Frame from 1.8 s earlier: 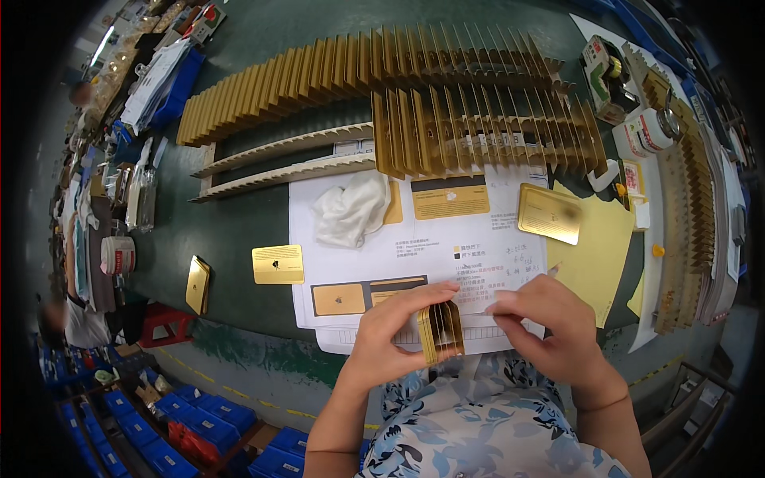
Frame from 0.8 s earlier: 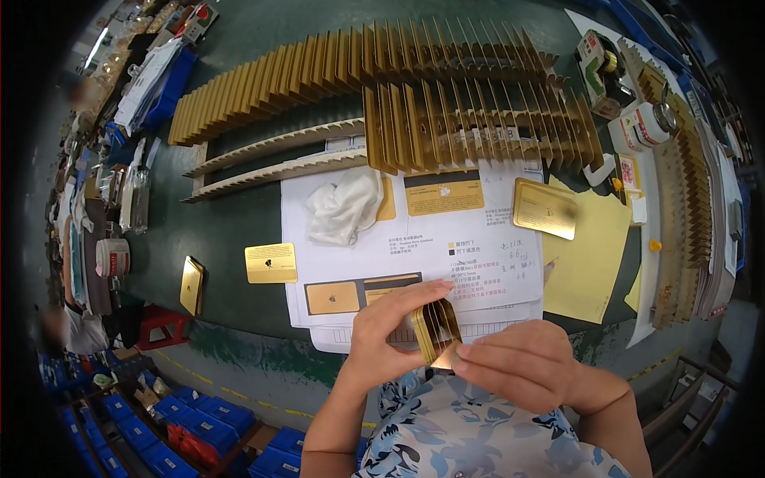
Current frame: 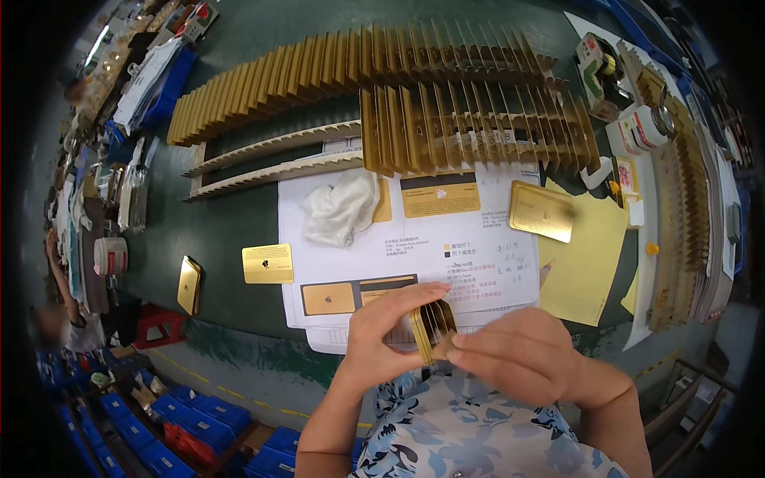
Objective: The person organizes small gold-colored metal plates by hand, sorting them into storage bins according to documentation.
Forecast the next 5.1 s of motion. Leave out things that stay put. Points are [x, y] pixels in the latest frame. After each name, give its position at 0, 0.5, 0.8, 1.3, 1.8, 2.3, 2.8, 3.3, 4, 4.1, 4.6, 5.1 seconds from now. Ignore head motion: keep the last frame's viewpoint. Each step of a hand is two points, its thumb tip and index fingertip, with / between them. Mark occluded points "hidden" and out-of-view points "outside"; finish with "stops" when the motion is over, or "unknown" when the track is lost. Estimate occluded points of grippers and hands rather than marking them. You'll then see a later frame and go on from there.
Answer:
small triangular copper-colored scraper: [443, 348] [444, 366] [446, 359] [464, 312] [464, 318] [465, 332] [487, 327] [452, 292] hidden hidden hidden [463, 357]
right hand: [481, 363]/[461, 350] [483, 382]/[466, 368] [484, 373]/[468, 359] [498, 345]/[481, 321] [502, 351]/[484, 325] [497, 360]/[482, 340] [497, 368]/[480, 347] [455, 371]/[439, 300] [452, 369]/[431, 308] [452, 369]/[431, 307] [451, 372]/[432, 304] [480, 373]/[458, 355]

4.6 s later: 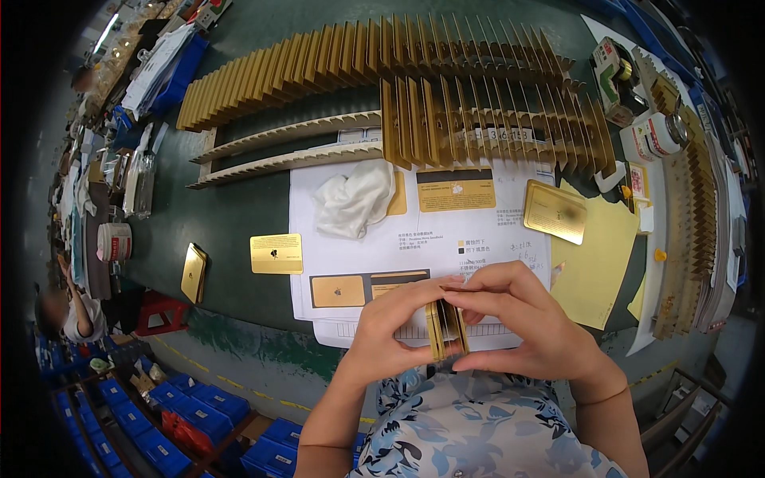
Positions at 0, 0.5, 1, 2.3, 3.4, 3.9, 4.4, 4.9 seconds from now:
small triangular copper-colored scraper: hidden [475, 356] [453, 373] [447, 352] [450, 361] [467, 330] [462, 323] [464, 318]
right hand: [461, 371]/[446, 301] [490, 372]/[471, 354] [479, 380]/[469, 376] [482, 366]/[470, 355] [483, 372]/[474, 362] [502, 356]/[487, 336] [485, 329]/[479, 314] [487, 329]/[467, 313]

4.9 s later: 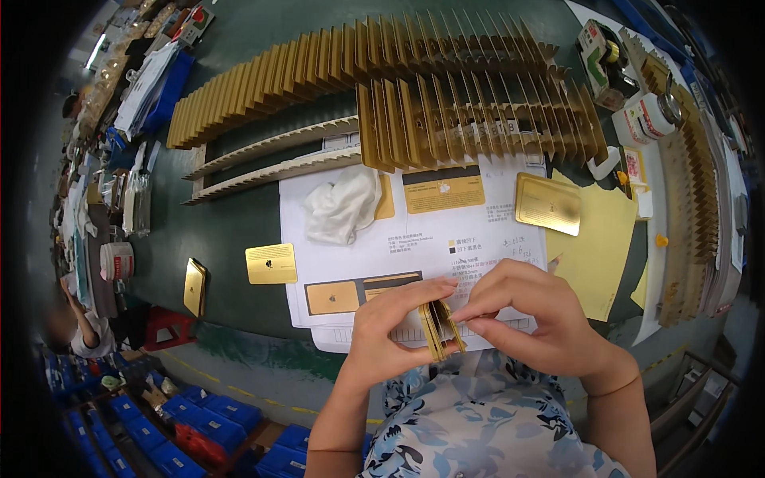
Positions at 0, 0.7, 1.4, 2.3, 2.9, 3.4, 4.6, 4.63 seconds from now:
stack of gold metal cards: [440, 330] [440, 330] [441, 330] [420, 332] [410, 324] [410, 324] [433, 330] [433, 330]
small triangular copper-colored scraper: [455, 319] [452, 331] [452, 327] [566, 277] [607, 254] stops
small triangular copper-colored scraper: [552, 264] [552, 264] [552, 264] [552, 264] [552, 264] [567, 277] [515, 311] [512, 313]
left hand: [457, 344]/[448, 289] [456, 344]/[443, 289] [458, 345]/[445, 289] [452, 346]/[437, 292] [442, 347]/[420, 285] [442, 349]/[416, 288] [458, 346]/[445, 289] [456, 347]/[443, 289]
right hand: [480, 329]/[458, 315] [468, 339]/[468, 326] [469, 335]/[469, 323] [605, 248]/[608, 222] [597, 268]/[597, 253] [582, 304]/[571, 271] [510, 334]/[495, 298] [509, 333]/[493, 296]

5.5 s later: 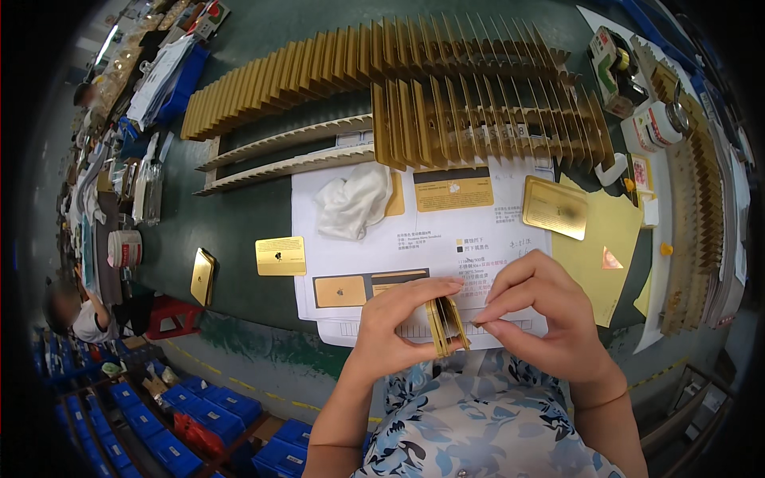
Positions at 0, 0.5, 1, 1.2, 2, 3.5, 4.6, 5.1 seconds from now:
small triangular copper-colored scraper: [478, 321] [455, 306] [453, 308] [452, 308] [456, 320] [461, 339] hidden hidden
right hand: [491, 325]/[485, 309] [473, 314]/[468, 297] [472, 314]/[470, 302] [472, 314]/[470, 301] [474, 328]/[475, 320] [476, 345]/[475, 335] [508, 402]/[487, 386] [513, 370]/[481, 348]

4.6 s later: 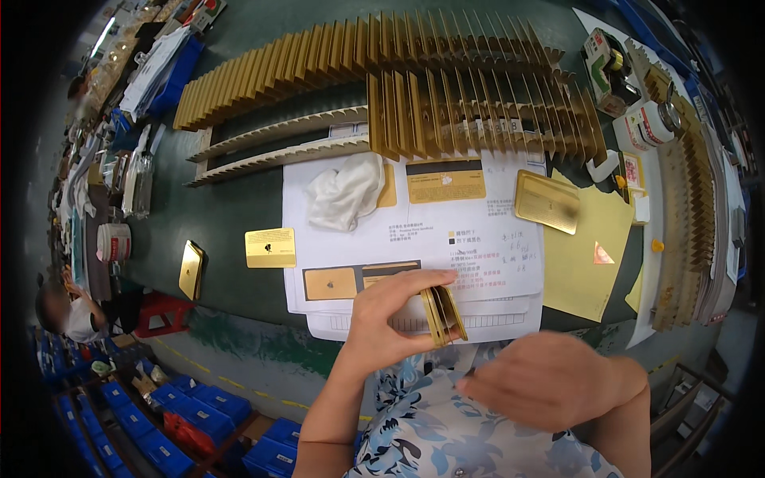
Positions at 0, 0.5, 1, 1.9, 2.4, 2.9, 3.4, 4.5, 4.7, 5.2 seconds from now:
small triangular copper-colored scraper: hidden hidden hidden hidden hidden hidden hidden hidden [480, 341] [442, 351]
right hand: [504, 396]/[483, 379] [509, 364]/[477, 340] [499, 305]/[458, 278] [454, 352]/[425, 290] [451, 360]/[426, 294] unknown

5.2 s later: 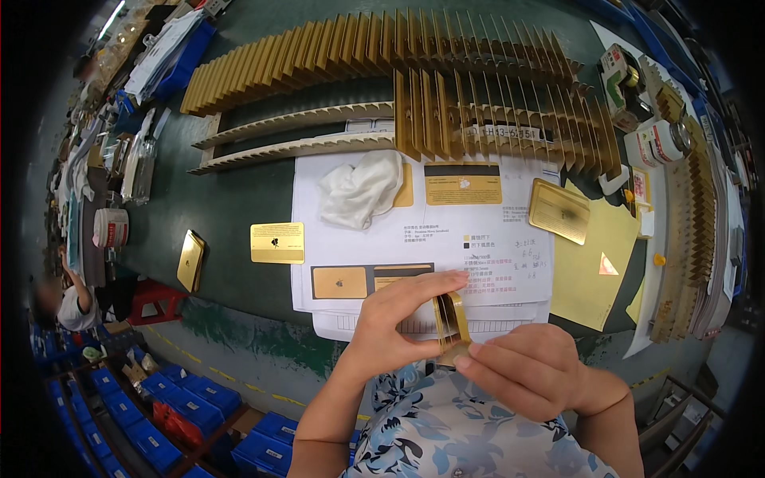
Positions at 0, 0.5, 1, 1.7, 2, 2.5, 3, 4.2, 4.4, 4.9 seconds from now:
small triangular copper-colored scraper: [453, 355] [450, 350] [447, 325] [449, 330] [463, 338] [475, 359] [452, 274] [449, 281] [451, 277] [449, 363]
right hand: [484, 369]/[468, 357] [483, 367]/[467, 355] [480, 355]/[465, 335] [483, 358]/[471, 341] [496, 364]/[488, 348] [506, 374]/[490, 360] [459, 361]/[444, 288] [460, 355]/[443, 291] [462, 357]/[445, 290] [484, 375]/[465, 365]

